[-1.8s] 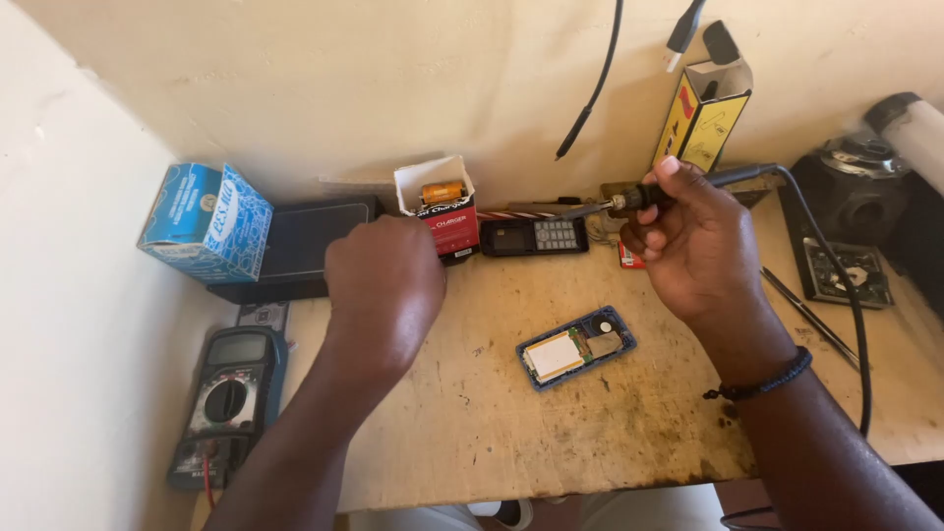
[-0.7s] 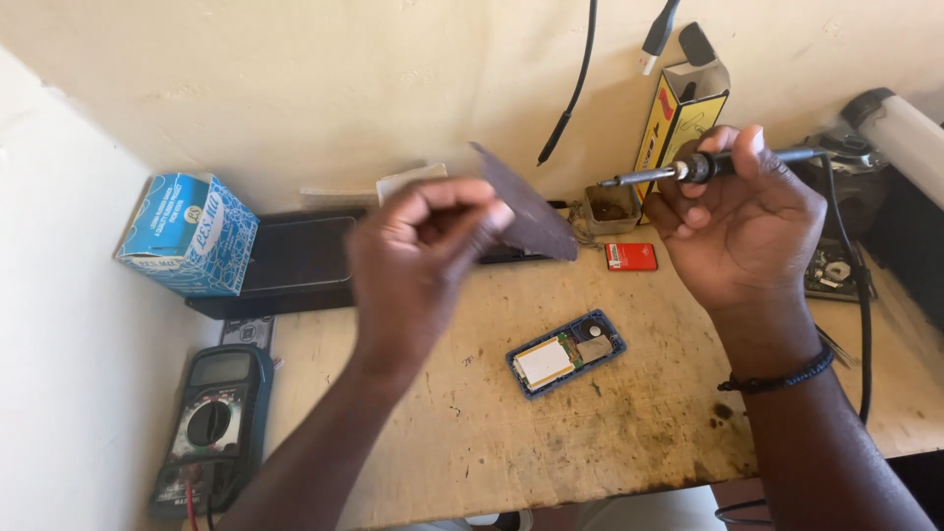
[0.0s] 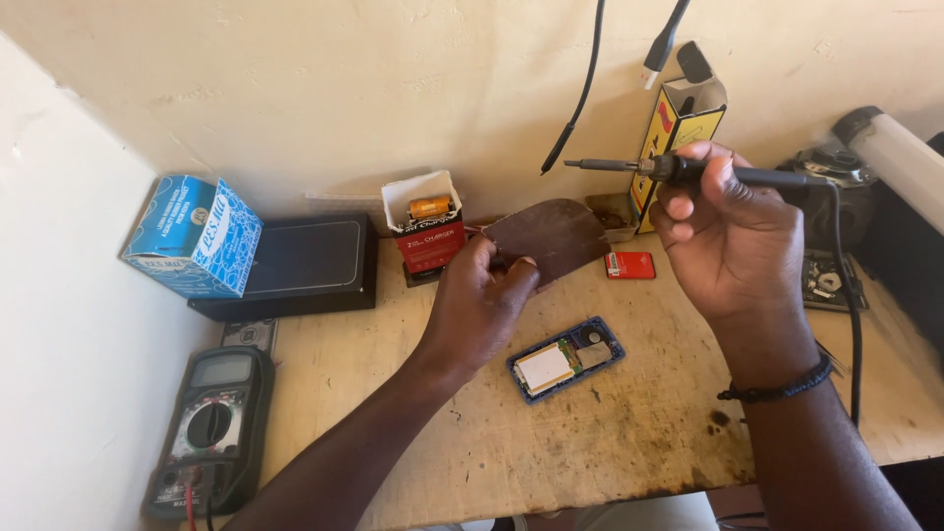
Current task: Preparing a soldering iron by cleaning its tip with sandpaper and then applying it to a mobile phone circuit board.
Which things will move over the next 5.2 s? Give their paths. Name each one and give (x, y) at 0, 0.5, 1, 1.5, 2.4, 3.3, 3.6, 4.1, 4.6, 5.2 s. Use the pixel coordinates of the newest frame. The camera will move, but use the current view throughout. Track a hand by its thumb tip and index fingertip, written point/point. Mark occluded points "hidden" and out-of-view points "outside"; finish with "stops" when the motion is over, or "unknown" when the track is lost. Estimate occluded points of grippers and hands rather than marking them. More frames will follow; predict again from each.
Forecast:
black soldering iron: (690, 171) (693, 191) (691, 198) (669, 185) (636, 174) (629, 193) (653, 180) (666, 168) (669, 170) (707, 172)
dark brown sandpaper piece: (546, 242) (526, 234) (520, 234) (514, 223) (516, 232) (521, 229) (524, 228) (518, 230) (518, 229) (367, 181)
left hand: (530, 267)/(534, 268) (514, 254)/(502, 267) (514, 259)/(537, 208) (508, 252)/(530, 194) (511, 252)/(521, 217) (513, 257)/(545, 203) (512, 256)/(537, 202) (505, 255)/(526, 209) (509, 252)/(510, 246) (336, 196)/(339, 88)
right hand: (715, 163)/(695, 161) (657, 205)/(689, 182) (651, 218)/(684, 198) (638, 208)/(669, 191) (610, 172)/(636, 157) (614, 202)/(639, 187) (633, 185)/(657, 173) (636, 168)/(662, 165) (647, 169)/(674, 165) (695, 157)/(724, 156)

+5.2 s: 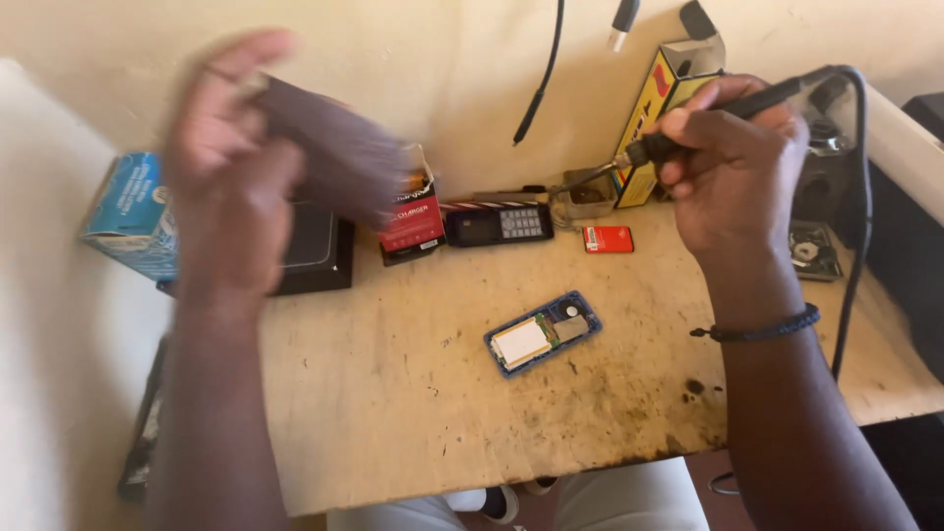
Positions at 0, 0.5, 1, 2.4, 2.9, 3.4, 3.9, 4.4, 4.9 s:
black soldering iron: (681, 134) (644, 158) (631, 158) (705, 128) (639, 141) (662, 128) (661, 137) (621, 154) (624, 151)
dark brown sandpaper piece: (327, 148) (305, 235) (279, 226) stops
blue phone body with circuit board: (541, 332) (541, 332) (531, 307) (505, 319) stops
coil of solder wire: (562, 211) (562, 211) (562, 211) (567, 211) (553, 165) (469, 209) (483, 215) (489, 220) (507, 243)
small white phone display panel: (519, 342) (519, 342) (521, 328) (500, 336) stops
left hand: (293, 163)/(289, 45) (235, 174)/(240, 145) (555, 361)/(513, 307) (568, 224)/(557, 209) (537, 170)/(551, 162) (462, 234)/(481, 181) (491, 226)/(489, 215) (482, 218)/(490, 213) (506, 245)/(504, 214)
right hand: (669, 118)/(698, 116) (626, 158)/(643, 148) (607, 159)/(627, 148) (681, 121)/(698, 117) (611, 134)/(630, 140) (643, 110)/(657, 117) (655, 110)/(678, 120) (613, 127)/(636, 138) (621, 119)/(635, 136)

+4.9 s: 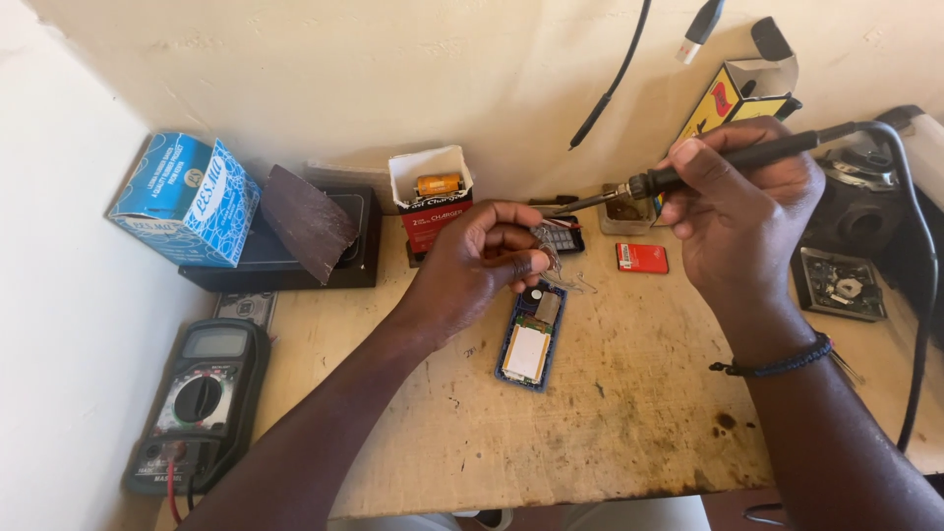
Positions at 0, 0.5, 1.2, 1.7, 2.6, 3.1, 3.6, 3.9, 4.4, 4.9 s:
black soldering iron: (681, 176) (680, 178) (685, 176) (682, 178) (680, 177) (679, 178) (671, 207) (650, 221) (621, 233) (600, 255)
blue phone body with circuit board: (531, 335) (531, 335) (531, 335) (531, 335) (531, 335) (531, 335) (531, 335) (534, 332) (503, 298) (508, 294)
coil of solder wire: (546, 260) (520, 273) (510, 262) (512, 263) (510, 262) (510, 263) (466, 283) (443, 294) hidden hidden
small white phone display panel: (527, 353) (527, 353) (527, 353) (527, 353) (527, 353) (527, 353) (527, 353) (528, 344) (490, 300) (495, 297)
left hand: (544, 261)/(543, 229) (543, 250)/(548, 242) (538, 248)/(531, 232) (538, 248)/(532, 234) (536, 244)/(529, 231) (537, 244)/(530, 232) (461, 311)/(441, 298) (568, 379)/(495, 336) (489, 324)/(469, 291) (497, 321)/(472, 295)
right hand: (681, 142)/(695, 161) (676, 147)/(695, 163) (688, 143)/(711, 164) (682, 147)/(705, 165) (680, 155)/(699, 164) (678, 160)/(697, 165) (661, 186)/(682, 196) (628, 205)/(649, 213) (591, 227)/(608, 232) (564, 248)/(576, 255)

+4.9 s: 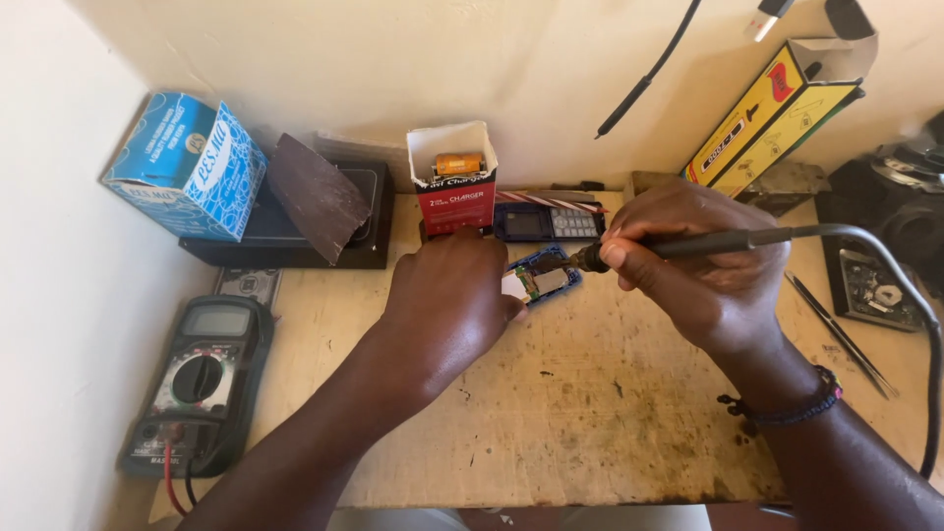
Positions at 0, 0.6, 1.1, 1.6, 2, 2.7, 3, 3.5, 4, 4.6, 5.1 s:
black soldering iron: (642, 251) (629, 263) (623, 264) (623, 265) (622, 265) (619, 265) (620, 264) (621, 263) (618, 261) (624, 263) (626, 265)
right hand: (602, 241)/(615, 249) (583, 254)/(598, 263) (581, 256)/(595, 261) (583, 254)/(595, 262) (580, 254)/(595, 262) (576, 254)/(591, 264) (577, 251)/(594, 263) stops

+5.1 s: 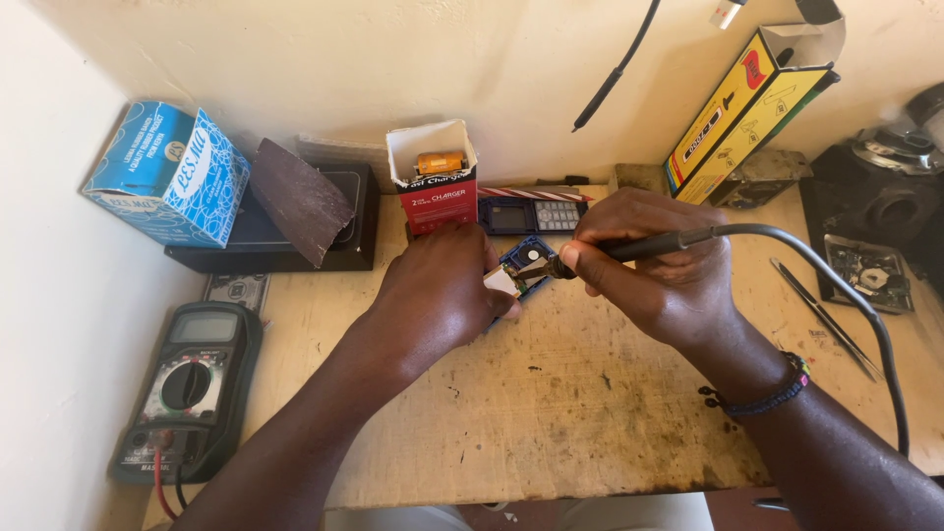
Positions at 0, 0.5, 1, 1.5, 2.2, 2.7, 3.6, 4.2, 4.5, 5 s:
black soldering iron: (602, 255) (604, 255) (605, 256) (605, 259) (608, 260) (636, 236) (659, 213) (771, 167) (830, 147) (803, 156)
small white phone display panel: (499, 283) (498, 283) (499, 282) (499, 282) (499, 283) (503, 286) (413, 290) (549, 283) (598, 310) (761, 258)
left hand: (517, 315)/(486, 277) (516, 315)/(487, 274) (516, 314)/(487, 274) (518, 314)/(488, 276) (516, 313)/(489, 273) (519, 315)/(487, 294) (424, 295)/(388, 297) (537, 279)/(537, 276) (578, 305)/(579, 298) (542, 248)/(535, 258)
right hand: (557, 241)/(576, 257) (561, 241)/(579, 260) (561, 243)/(580, 258) (563, 244)/(582, 263) (562, 245)/(581, 260) (598, 221)/(607, 244) (622, 190)/(635, 222) (748, 136)/(753, 151) (827, 108)/(837, 128) (794, 123)/(805, 142)

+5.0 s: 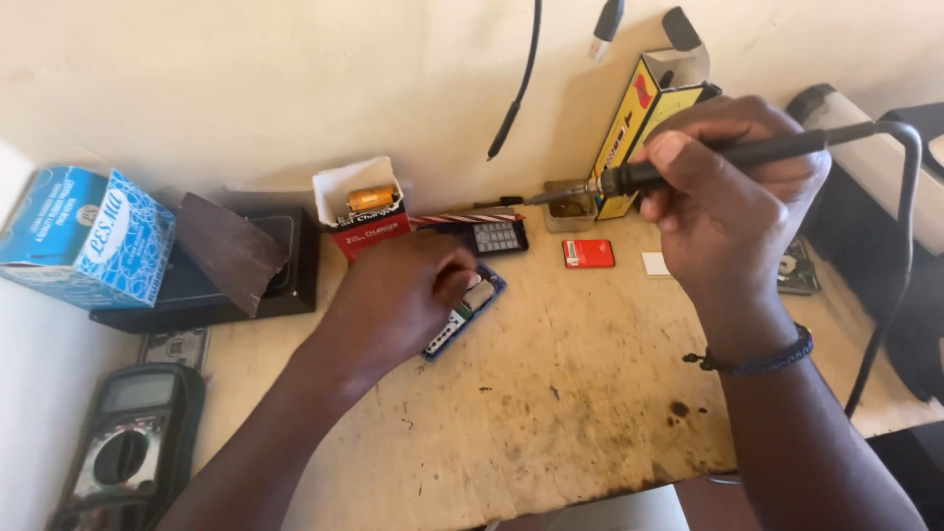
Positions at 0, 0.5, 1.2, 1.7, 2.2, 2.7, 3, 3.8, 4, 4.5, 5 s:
black soldering iron: (676, 170) (580, 229) (613, 153) (565, 240) (565, 242) (558, 245) (559, 246) (564, 246) (569, 241) (565, 244) (565, 247)
blue phone body with circuit board: (463, 310) (475, 296) (452, 236) (439, 228) (444, 233) stops
left hand: (472, 271)/(468, 281) (486, 329)/(454, 268) (477, 247)/(470, 213) (465, 238)/(467, 217) (471, 240)/(472, 225) (472, 241)/(476, 227) stops
right hand: (664, 141)/(676, 157) (547, 213)/(557, 228) (603, 156)/(622, 142) (526, 234)/(554, 227) (523, 232)/(545, 231) (519, 240)/(540, 234) (519, 238)/(540, 234) (523, 238)/(545, 235) (529, 232)/(548, 228) (520, 237)/(544, 232) (519, 240)/(544, 233)

